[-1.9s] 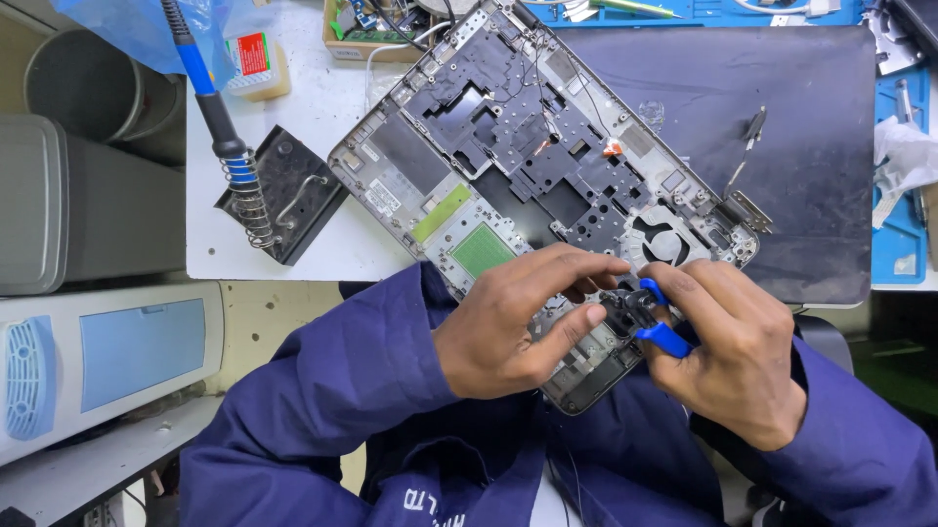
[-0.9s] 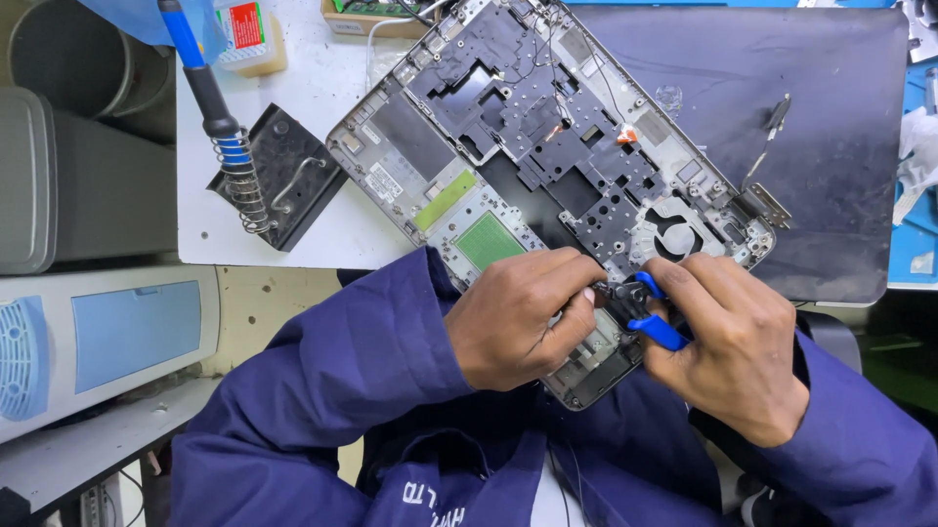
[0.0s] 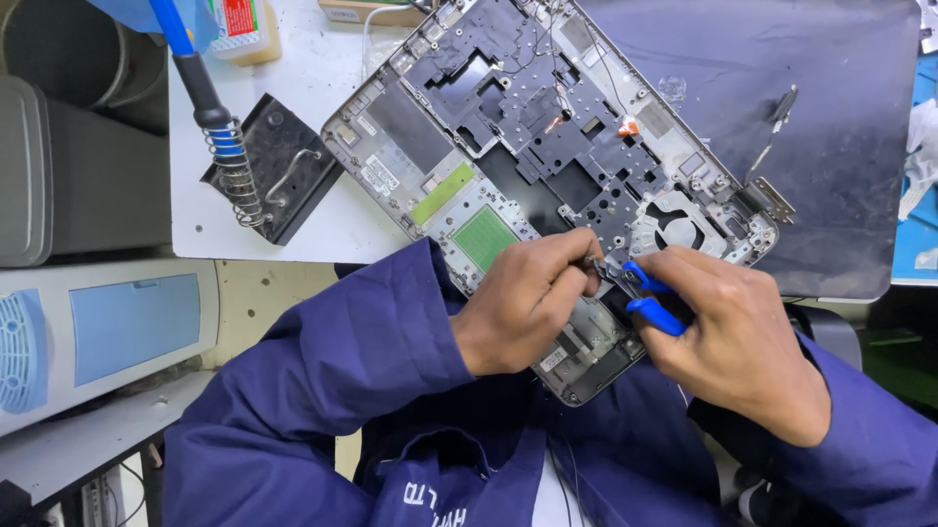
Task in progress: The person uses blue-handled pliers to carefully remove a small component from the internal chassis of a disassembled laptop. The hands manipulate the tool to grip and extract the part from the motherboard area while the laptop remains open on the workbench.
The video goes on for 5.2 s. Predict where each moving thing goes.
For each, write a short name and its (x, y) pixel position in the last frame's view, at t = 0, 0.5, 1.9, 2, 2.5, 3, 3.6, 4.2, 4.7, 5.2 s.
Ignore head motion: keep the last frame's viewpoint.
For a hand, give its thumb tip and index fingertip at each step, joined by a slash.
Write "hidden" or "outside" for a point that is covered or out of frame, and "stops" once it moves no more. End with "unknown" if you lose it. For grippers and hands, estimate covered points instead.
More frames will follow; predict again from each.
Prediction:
blue-handled pliers: (635, 291) (660, 297) (726, 321) (733, 309) (757, 290) (714, 267) (692, 273) (700, 283) (707, 287) (720, 288)
tiny metal component: hidden hidden hidden hidden hidden (647, 233) (652, 261) (644, 277) (649, 285) (658, 284)
left hand: (578, 274)/(582, 286) (611, 277)/(604, 276) (376, 341)/(367, 287) (492, 331)/(487, 282) (544, 119)/(571, 130) (647, 240)/(643, 226) (641, 261)/(649, 249) (654, 281)/(632, 234) (653, 281)/(605, 248) (662, 273)/(625, 245)
right hand: (653, 310)/(639, 278) (675, 314)/(655, 271) (706, 335)/(706, 267) (709, 319)/(718, 256) (727, 295)/(739, 248) (693, 280)/(704, 214) (678, 270)/(694, 217) (702, 259)/(700, 234) (710, 255)/(716, 250) (717, 243)/(736, 250)

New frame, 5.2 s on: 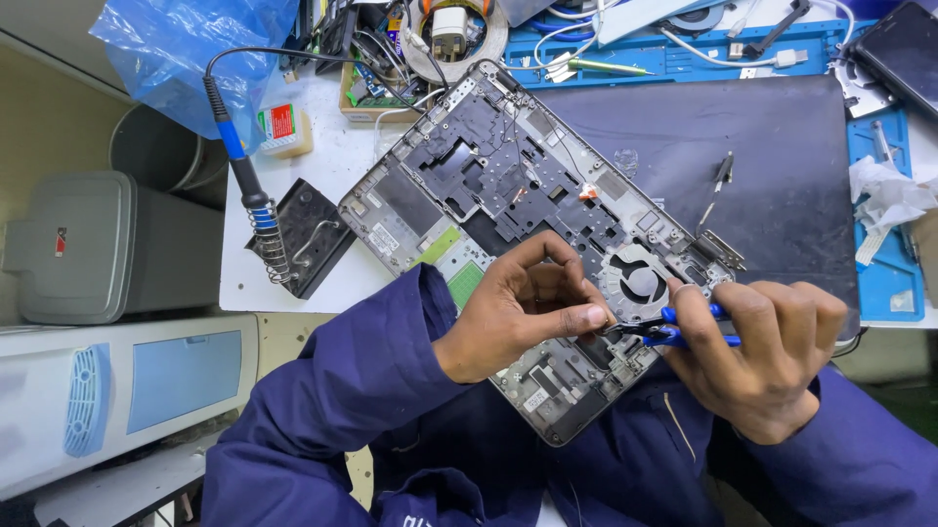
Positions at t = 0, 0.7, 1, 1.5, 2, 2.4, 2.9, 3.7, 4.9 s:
blue-handled pliers: (660, 328) (680, 343) (690, 348) (791, 218) (767, 233) stops
tiny metal component: (610, 326) (588, 314) (561, 345) (544, 337) (538, 336) (539, 338) (536, 344) (562, 386) hidden
left hand: (601, 315)/(573, 292) (580, 312)/(567, 279) (560, 350)/(542, 314) (544, 338)/(538, 316) (539, 338)/(532, 312) (536, 338)/(533, 317) (535, 345)/(534, 320) (566, 390)/(554, 345) (563, 376)/(554, 340)
right hand: (664, 289)/(684, 296) (680, 319)/(691, 293) (640, 351)/(716, 314) (754, 219)/(815, 202) (589, 367)/(591, 358) (581, 349)/(592, 345) (778, 375)/(787, 358) (596, 394)/(603, 397) (775, 146)/(774, 148)

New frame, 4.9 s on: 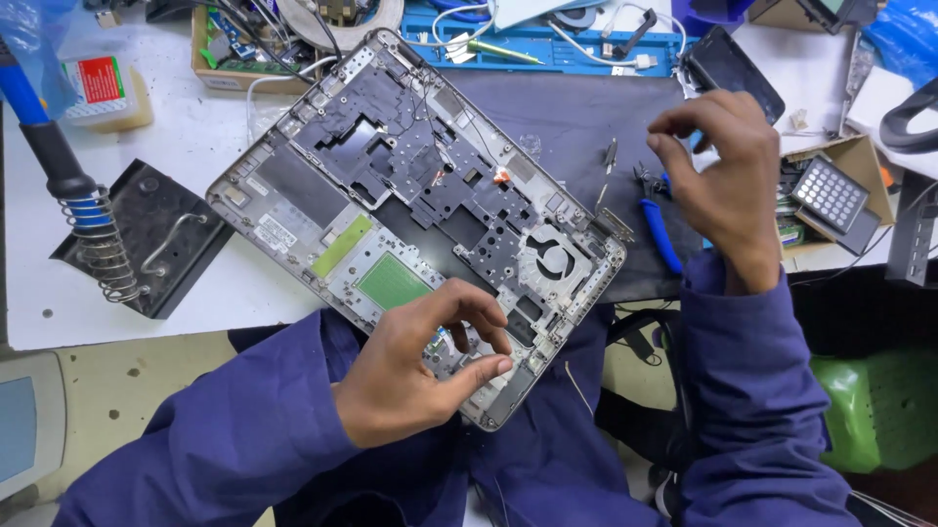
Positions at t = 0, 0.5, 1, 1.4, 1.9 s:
left hand: (510, 361)/(501, 326) (506, 360)/(506, 337) (509, 357)/(513, 339) (514, 368)/(517, 343) (514, 369)/(519, 347)
right hand: (654, 135)/(655, 136) (610, 106)/(611, 103) (706, 69)/(706, 70) (613, 109)/(609, 108) (630, 144)/(628, 143)

